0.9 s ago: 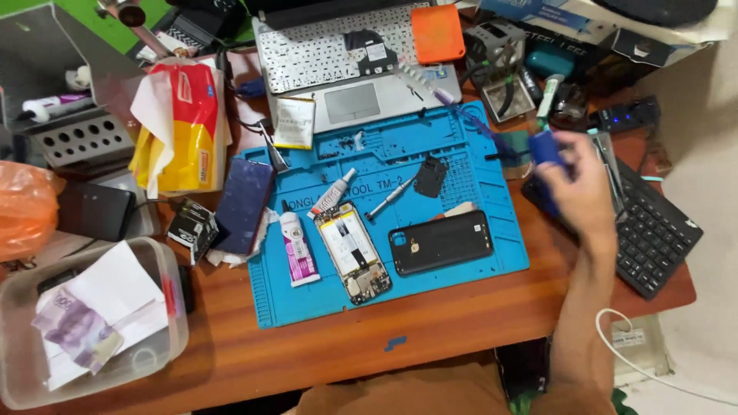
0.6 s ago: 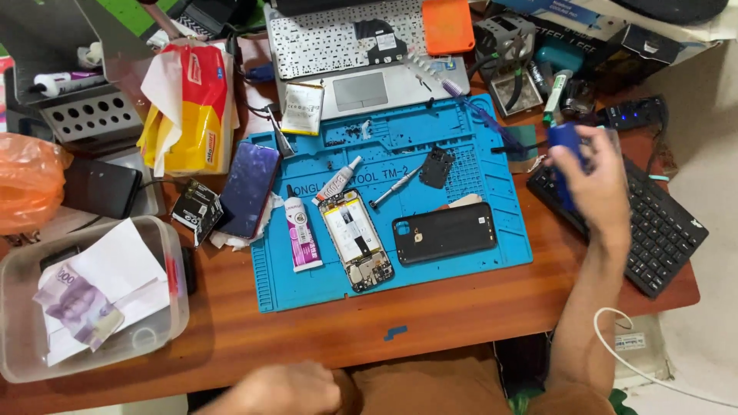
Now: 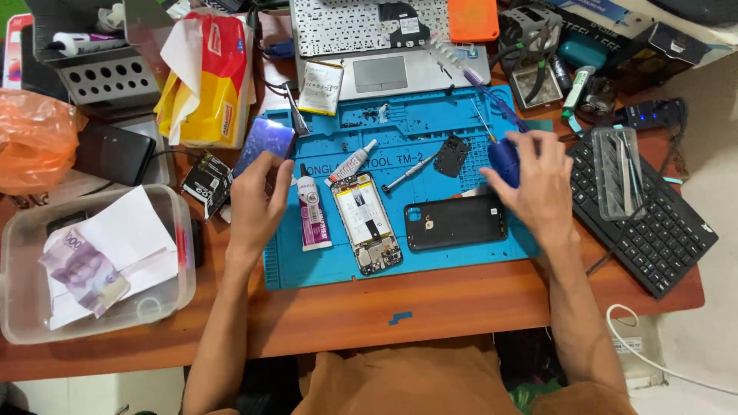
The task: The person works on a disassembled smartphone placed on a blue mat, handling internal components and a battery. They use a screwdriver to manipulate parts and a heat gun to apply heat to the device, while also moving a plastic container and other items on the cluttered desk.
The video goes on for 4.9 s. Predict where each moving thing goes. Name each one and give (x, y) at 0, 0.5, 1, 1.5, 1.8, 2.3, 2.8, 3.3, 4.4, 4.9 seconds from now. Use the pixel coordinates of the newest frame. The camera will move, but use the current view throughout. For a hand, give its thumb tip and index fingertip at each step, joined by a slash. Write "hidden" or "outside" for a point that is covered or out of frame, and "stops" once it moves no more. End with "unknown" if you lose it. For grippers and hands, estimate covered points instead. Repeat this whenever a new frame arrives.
blue soldering iron: (504, 161) (508, 170) (512, 179) (517, 190) stops
black phone back cover: (455, 221) (479, 148) (456, 127) (441, 136) stops
disassembled smartphone: (366, 224) (366, 224) (366, 224) (366, 224) (366, 224) (366, 224) (366, 224) (367, 227) (372, 227) (385, 233)
small black speaker module: hidden (481, 217) (481, 217) (481, 217) (476, 224) (448, 232) (386, 191) (379, 205) (400, 197) (402, 197)
small black and orange battery-like block: hidden (452, 212) (452, 212) (450, 223) (453, 231) (456, 253) stops
left hand: (288, 162)/(291, 179) (320, 173)/(316, 183) (389, 223)/(395, 216) (430, 235)/(443, 225) (431, 241)/(437, 237) (430, 272)/(444, 266) (338, 175)/(329, 176) (338, 183)/(330, 182) (369, 190)/(351, 177) (383, 193)/(382, 177)
right hand: (483, 171)/(501, 145) (506, 144)/(503, 137) (487, 134)/(474, 105) (472, 190)/(467, 186) (463, 216)/(461, 212) (458, 238)/(459, 224) (392, 202)/(386, 189) (388, 213)/(378, 201) (395, 206)/(397, 202) (415, 183)/(415, 177)

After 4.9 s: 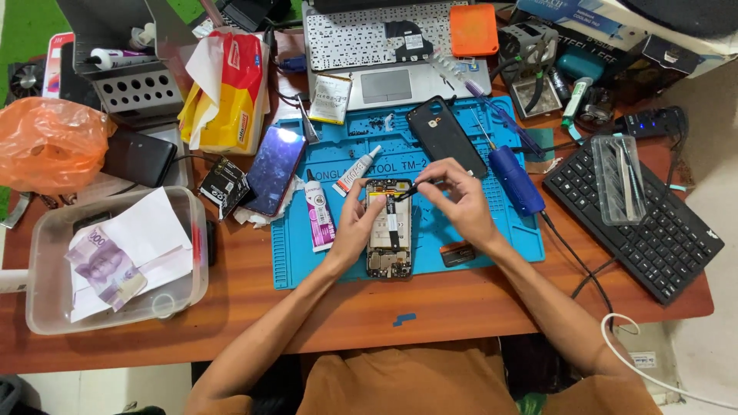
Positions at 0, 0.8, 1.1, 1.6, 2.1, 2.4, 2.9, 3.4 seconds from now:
small black speaker module: (406, 193) (400, 212) (397, 212) (393, 212) (396, 183) (386, 186) stops
left hand: (389, 192)/(388, 178) (375, 185)/(377, 190) (376, 186)/(377, 189) (375, 187)/(377, 190) (378, 187)/(382, 189) (370, 198)/(381, 190) (367, 189)/(376, 192) (370, 185)/(380, 197)
right hand: (420, 184)/(420, 178) (410, 207)/(402, 194) (411, 208)/(402, 199) (410, 214)/(404, 201) (410, 193)/(407, 176) (403, 192)/(396, 184) (399, 193)/(389, 190) (406, 184)/(397, 177)

